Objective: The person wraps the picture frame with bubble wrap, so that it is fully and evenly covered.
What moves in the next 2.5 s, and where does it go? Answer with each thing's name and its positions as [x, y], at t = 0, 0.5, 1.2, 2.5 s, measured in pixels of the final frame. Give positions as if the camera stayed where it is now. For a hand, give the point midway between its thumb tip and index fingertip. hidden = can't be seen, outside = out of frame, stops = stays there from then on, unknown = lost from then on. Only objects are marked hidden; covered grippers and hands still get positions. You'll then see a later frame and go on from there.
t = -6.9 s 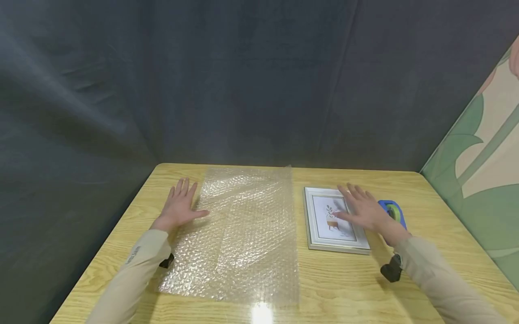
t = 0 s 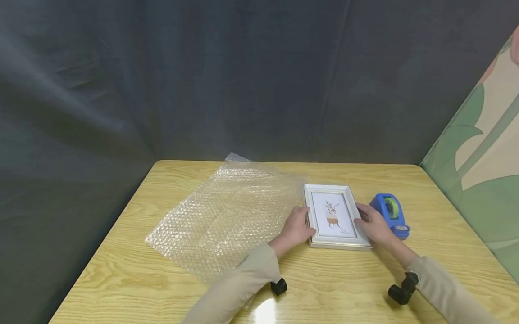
white picture frame: [334, 215] [336, 217] [337, 218] [300, 191]
left hand: [317, 219] [321, 221] [321, 221] [280, 196]
right hand: [362, 211] [365, 215] [369, 217] [331, 191]

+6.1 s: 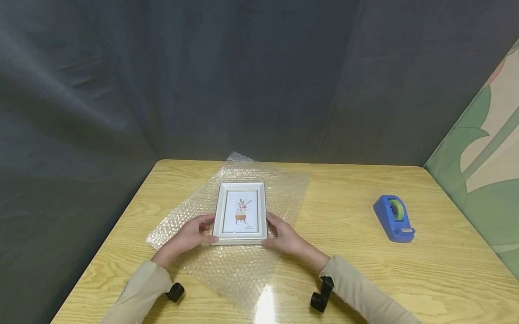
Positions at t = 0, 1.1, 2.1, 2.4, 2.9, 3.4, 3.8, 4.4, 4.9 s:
clear bubble wrap sheet: [237, 222] [237, 222] [242, 224] [250, 224] [256, 226] [256, 225] [256, 225] [257, 225] [262, 227]
white picture frame: [241, 212] [241, 211] [247, 215] [254, 221] [261, 224] [261, 223] [261, 223] [261, 223] [266, 226]
left hand: [223, 227] [223, 215] [231, 216] [237, 222] [241, 224] [242, 212] [247, 220] [247, 224] [252, 226]
right hand: [267, 226] [269, 265] [273, 265] [279, 249] [286, 226] [286, 224] [284, 227] [285, 224] [291, 229]

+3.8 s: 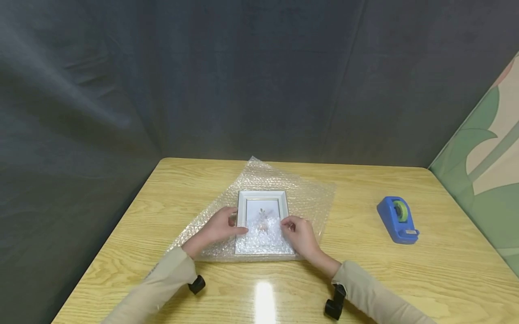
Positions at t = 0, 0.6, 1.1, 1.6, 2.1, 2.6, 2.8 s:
left hand: [249, 219] [249, 223] [254, 225] stops
right hand: [287, 226] [287, 223] [293, 229] [300, 227] [303, 185] [298, 176] [295, 176]

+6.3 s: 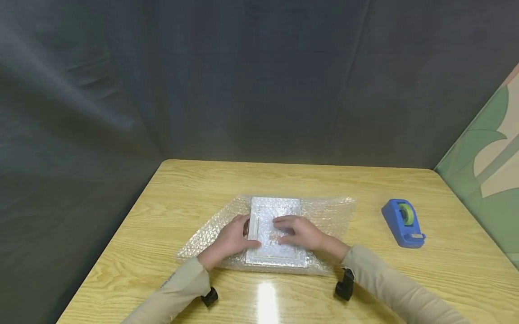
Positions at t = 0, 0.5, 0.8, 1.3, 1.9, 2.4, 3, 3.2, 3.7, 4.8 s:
left hand: [261, 228] [270, 232] [274, 235] [273, 236] [273, 237] [273, 238] [274, 238] [275, 235] [277, 231] [277, 231]

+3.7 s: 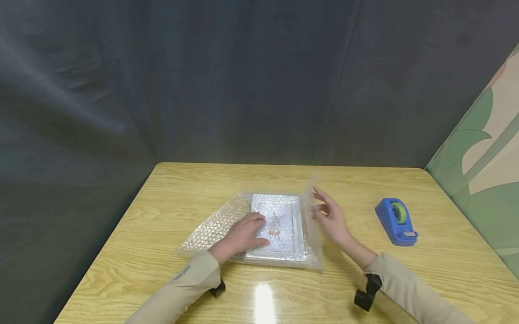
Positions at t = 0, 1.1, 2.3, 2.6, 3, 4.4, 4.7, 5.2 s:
left hand: [274, 232] [273, 232] [277, 227] [277, 228] [278, 229] [278, 226] [276, 225] [230, 217]
right hand: [320, 199] [284, 215] [280, 224] [294, 219] [303, 221] [285, 217] unknown

